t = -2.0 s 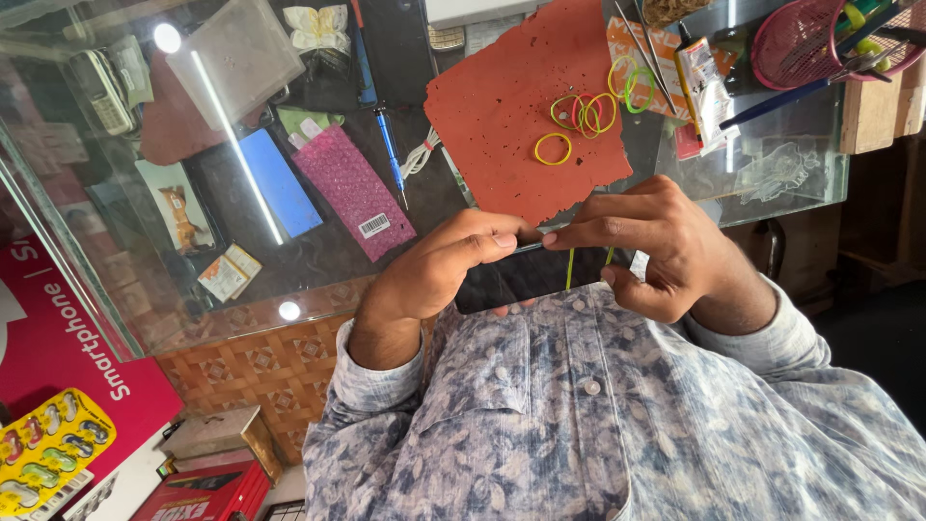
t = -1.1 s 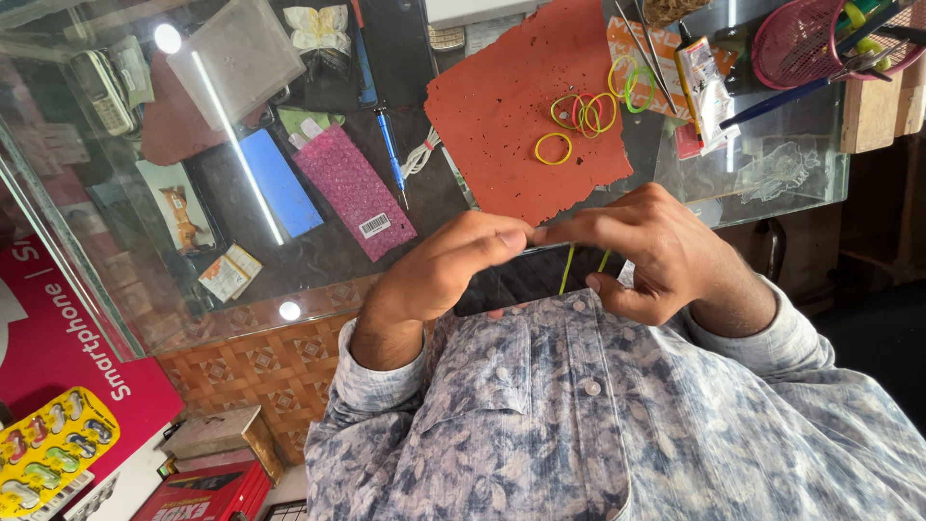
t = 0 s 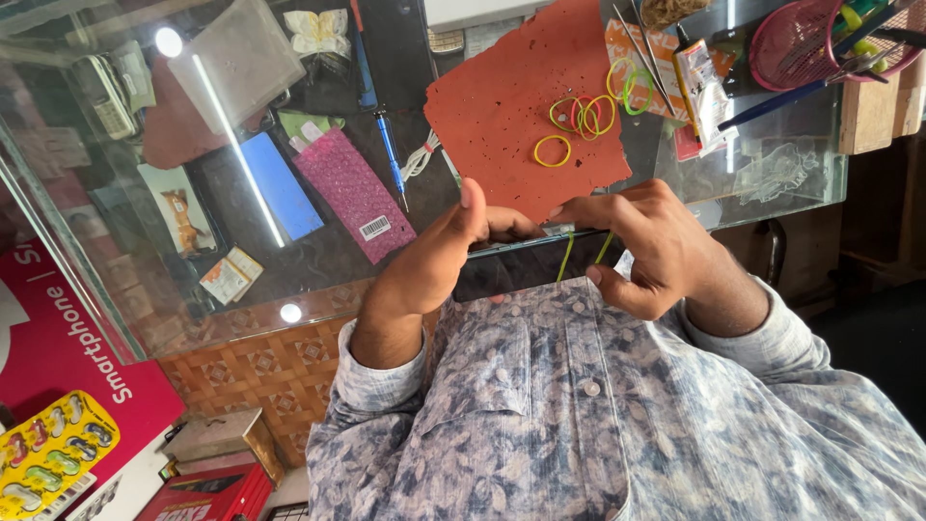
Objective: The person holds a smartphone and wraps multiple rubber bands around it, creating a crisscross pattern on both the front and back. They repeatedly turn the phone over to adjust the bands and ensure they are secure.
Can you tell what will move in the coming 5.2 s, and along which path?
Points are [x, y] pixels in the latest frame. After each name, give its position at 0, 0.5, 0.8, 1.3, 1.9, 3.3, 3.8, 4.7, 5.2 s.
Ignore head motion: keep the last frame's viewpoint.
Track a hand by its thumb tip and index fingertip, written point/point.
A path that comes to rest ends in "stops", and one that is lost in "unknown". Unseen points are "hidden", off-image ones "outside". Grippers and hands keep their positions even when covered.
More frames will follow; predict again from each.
blue smartphone: [535, 265] [519, 192] [503, 173] [446, 175] [487, 193] [477, 185] [487, 184] [485, 183] [561, 199]
yellow rubber band: [551, 151] [551, 151] [551, 151] [551, 151] [563, 155] [572, 194] [566, 205] [595, 193] [554, 198]
left hand: [464, 186]/[544, 243] [378, 180]/[462, 161] [441, 166]/[510, 141] [361, 159]/[471, 137] [399, 175]/[531, 163] [389, 155]/[503, 139] [396, 154]/[510, 135] [403, 143]/[513, 137] [541, 204]/[562, 192]
right hand: [604, 265]/[573, 216] [585, 221]/[571, 159] [558, 216]/[571, 143] [588, 159]/[579, 148] [571, 159]/[573, 173] [557, 211]/[573, 187] [529, 246]/[572, 182] [554, 221]/[587, 177] [541, 259]/[555, 165]

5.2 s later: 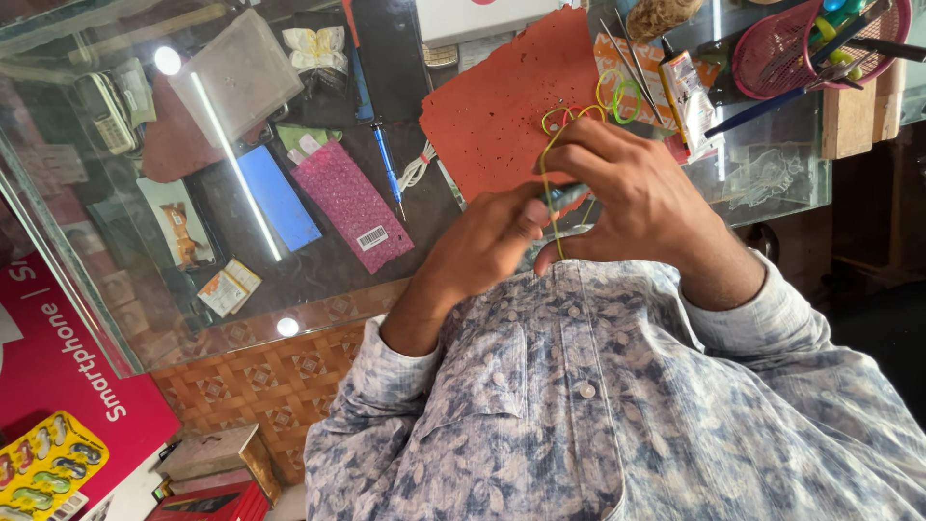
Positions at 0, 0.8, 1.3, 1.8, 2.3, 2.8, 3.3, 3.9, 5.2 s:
blue smartphone: [557, 205] [492, 218] [545, 237] [530, 230] [538, 236] [534, 213] [544, 228] [543, 224] [542, 191]
yellow rubber band: [550, 203] [611, 144] [594, 219] [544, 210] [558, 234] [579, 219] [583, 201] [588, 179] [594, 166]
left hand: [538, 210]/[558, 199] [412, 188]/[515, 171] [528, 220]/[559, 239] [498, 190]/[550, 223] [547, 262]/[540, 184] [499, 217]/[511, 175] [531, 259]/[532, 238] [543, 284]/[530, 223] [524, 206]/[504, 183]
right hand: [539, 264]/[552, 173] [710, 112]/[764, 29] [573, 291]/[555, 170] [597, 192]/[579, 161] [582, 227]/[588, 239] [585, 209]/[590, 221] [579, 244]/[595, 220] [583, 220]/[599, 222] [579, 182]/[592, 155]

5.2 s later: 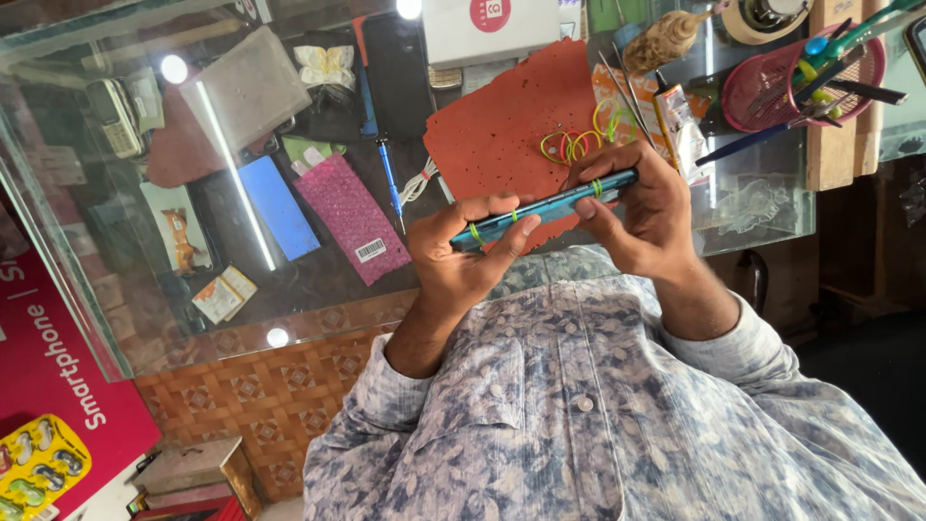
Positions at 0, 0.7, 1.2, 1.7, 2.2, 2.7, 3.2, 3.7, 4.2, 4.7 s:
blue smartphone: [546, 210] [526, 212] [523, 189] [522, 231] [520, 239] [522, 228] [519, 235] [515, 239] [498, 200] [498, 215]
yellow rubber band: [596, 188] [575, 197] [560, 168] [577, 229] [581, 235] [578, 222] [584, 233] [586, 234] [555, 177] [500, 175]
left hand: [528, 224]/[509, 201] [497, 215]/[482, 205] [480, 194]/[474, 175] [497, 216]/[488, 197] [491, 228]/[480, 209] [489, 209]/[483, 189] [489, 216]/[482, 196] [487, 226]/[480, 208] [464, 205]/[451, 186] [519, 221]/[533, 190]
right hand: [581, 203]/[594, 178] [616, 176]/[597, 162] [576, 209]/[587, 112] [570, 274]/[574, 184] [573, 282]/[591, 185] [573, 275]/[587, 173] [584, 269]/[588, 175] [583, 273]/[588, 176] [578, 218]/[576, 139] [574, 153]/[559, 131]

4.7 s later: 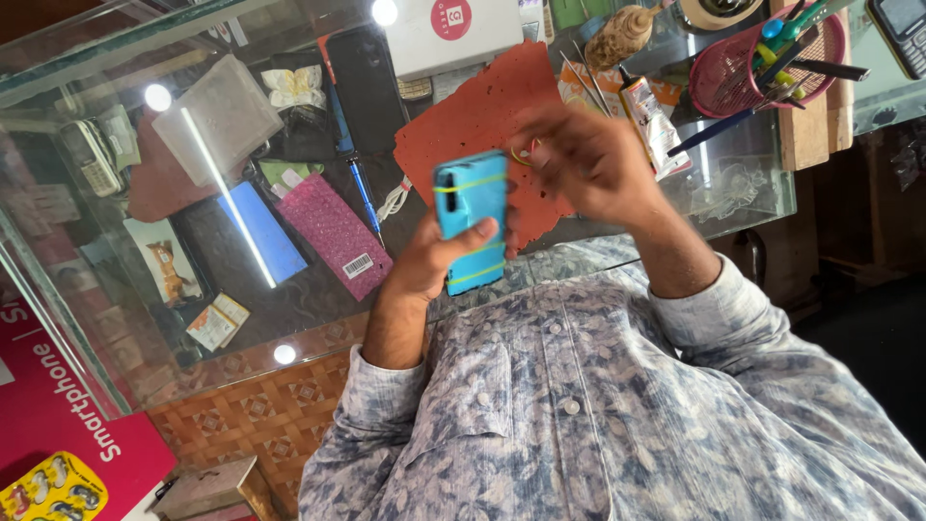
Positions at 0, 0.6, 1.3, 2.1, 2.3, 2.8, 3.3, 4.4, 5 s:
blue smartphone: [472, 221] [441, 216] [422, 221] [449, 204] [463, 185] [508, 187] [485, 197] [491, 223] [489, 220]
yellow rubber band: [469, 182] [425, 177] [398, 184] [409, 167] [437, 163] [506, 138] [496, 149] [436, 226] [438, 222]
yellow rubber band: [538, 149] [556, 150] [511, 204] [533, 243] [528, 220] [546, 207] [577, 180] [546, 172] [541, 158]
left hand: [491, 227]/[505, 193] [454, 209]/[474, 172] [401, 233]/[455, 201] [375, 187]/[446, 142] [445, 188]/[447, 147] [468, 209]/[491, 234] [428, 184]/[501, 184] [372, 195]/[416, 174] [371, 180]/[413, 164]
right hand: [540, 153]/[523, 132] [568, 156]/[571, 150] [599, 192]/[590, 222] [506, 301]/[528, 201] [503, 253]/[511, 203] [534, 210]/[530, 200] [537, 220]/[574, 141] [524, 258]/[528, 186] [511, 269]/[525, 174]

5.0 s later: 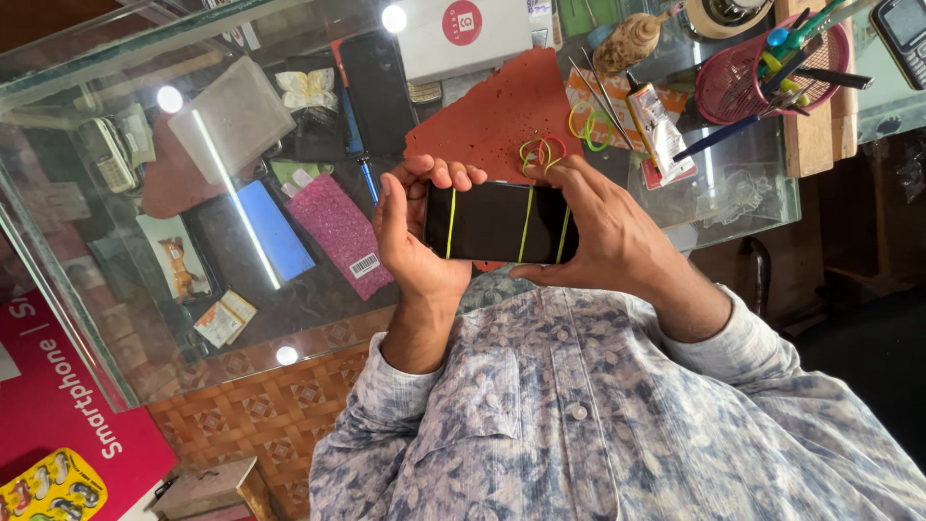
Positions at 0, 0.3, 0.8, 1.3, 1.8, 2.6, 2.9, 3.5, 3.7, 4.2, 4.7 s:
yellow rubber band: [451, 223] [458, 220] [465, 236] [468, 241] [462, 242] [462, 242] [457, 234] [435, 229] [428, 227] [425, 230] [432, 227]
yellow rubber band: [554, 164] [554, 169] [565, 179] [567, 177] [566, 177] [568, 176] [569, 175] [576, 166] [573, 175] [580, 179] [597, 175]
left hand: [387, 180]/[429, 166] [398, 172]/[439, 161] [397, 200]/[445, 188] [398, 208]/[448, 194] [385, 210]/[444, 200] [370, 224]/[439, 196] [365, 218]/[431, 197] [357, 198]/[399, 182] [353, 191]/[389, 177] [351, 197]/[386, 181] [389, 210]/[416, 175]
right hand: [521, 271]/[538, 178] [531, 263]/[540, 185] [518, 278]/[544, 187] [531, 276]/[537, 188] [529, 274]/[537, 194] [518, 268]/[535, 191] [511, 271]/[533, 186] [532, 281]/[550, 174] [536, 268]/[548, 174] [540, 268]/[571, 195] [551, 251]/[570, 171]

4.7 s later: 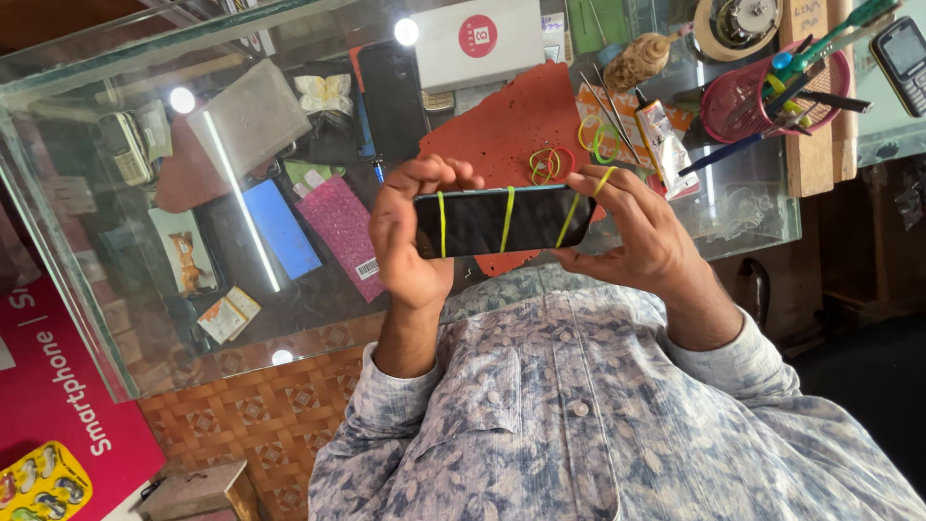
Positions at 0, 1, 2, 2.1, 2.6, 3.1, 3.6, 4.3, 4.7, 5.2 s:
blue smartphone: [503, 221] [503, 200] [545, 232] [545, 234] [540, 241] [532, 269] [541, 222] [485, 215] [544, 248] [507, 214]
yellow rubber band: [441, 224] [448, 195] [481, 237] [481, 239] [481, 248] [488, 299] [484, 255] [478, 181] [496, 176] [516, 171]
yellow rubber band: [603, 179] [595, 166] [641, 172] [639, 174] [613, 189] [578, 200] [547, 164] [626, 160] [544, 245] [508, 200]
left hand: [400, 205]/[428, 172] [436, 258]/[423, 143] [493, 293]/[460, 190] [493, 296]/[468, 196] [512, 305]/[510, 208] [541, 263]/[566, 243] [560, 231]/[553, 235] [435, 212]/[516, 181] [550, 262]/[538, 267] [492, 202]/[532, 207]
right hand: [556, 253]/[578, 174] [551, 261]/[571, 163] [599, 267]/[625, 171] [600, 270]/[625, 171] [605, 278]/[595, 197] [611, 275]/[575, 206] [546, 253]/[547, 187] [714, 133]/[725, 76] [551, 282]/[538, 221] [561, 201]/[559, 192]

